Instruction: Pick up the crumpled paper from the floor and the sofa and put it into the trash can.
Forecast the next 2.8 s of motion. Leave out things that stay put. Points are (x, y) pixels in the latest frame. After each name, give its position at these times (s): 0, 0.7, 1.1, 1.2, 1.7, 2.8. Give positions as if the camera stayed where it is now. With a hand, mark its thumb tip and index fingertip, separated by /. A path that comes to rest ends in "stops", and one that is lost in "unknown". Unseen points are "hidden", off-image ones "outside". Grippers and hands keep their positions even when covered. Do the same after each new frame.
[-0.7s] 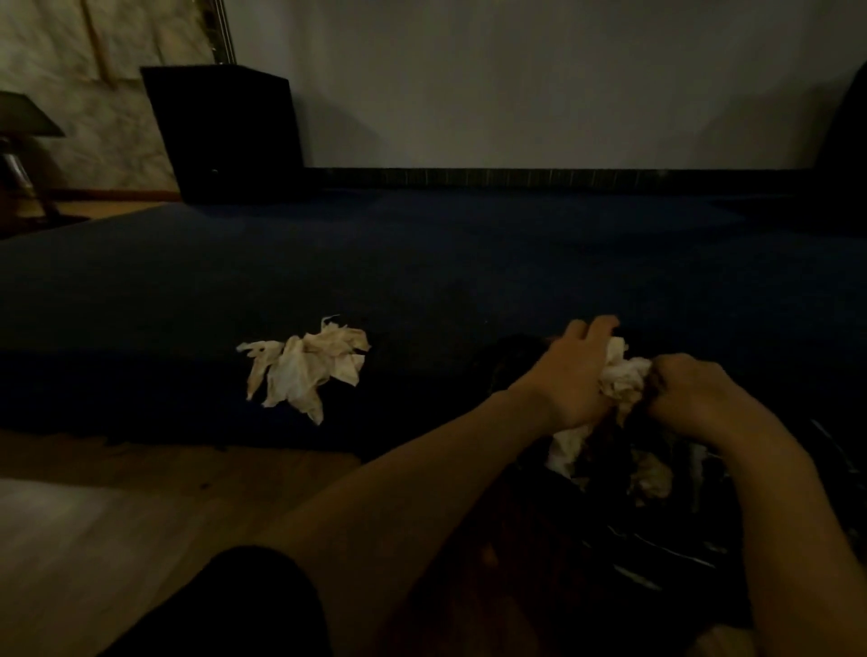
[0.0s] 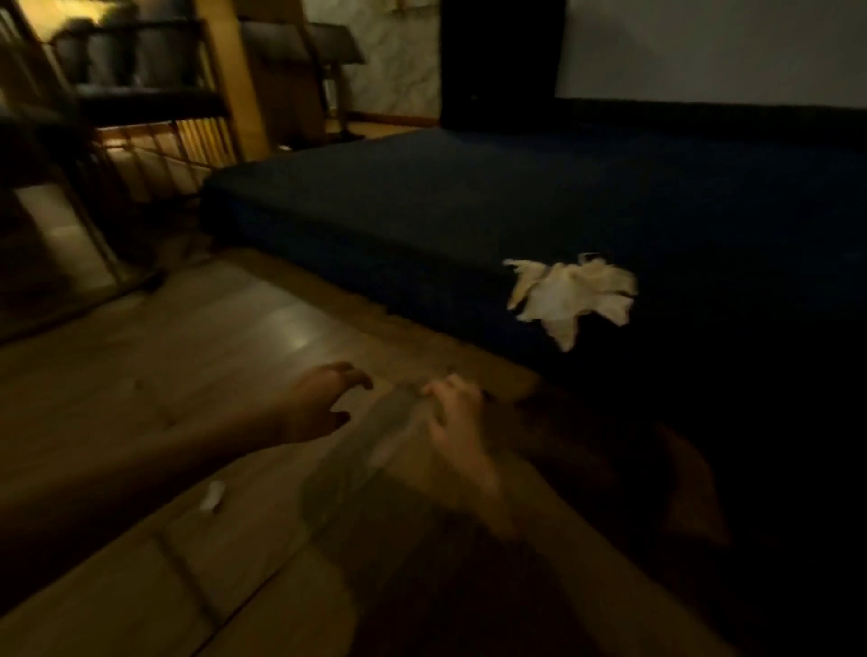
large crumpled white tissue: (572, 294) (572, 294) (572, 294) (576, 292) (566, 293) outside
left hand: (352, 415)/(373, 382) (247, 488)/(256, 478) (426, 323)/(434, 328) (466, 288)/(468, 292) (548, 279)/(550, 282) outside
right hand: (431, 409)/(424, 386) (338, 466)/(337, 443) (509, 289)/(513, 275) (553, 286)/(564, 263) (571, 291)/(573, 284) outside

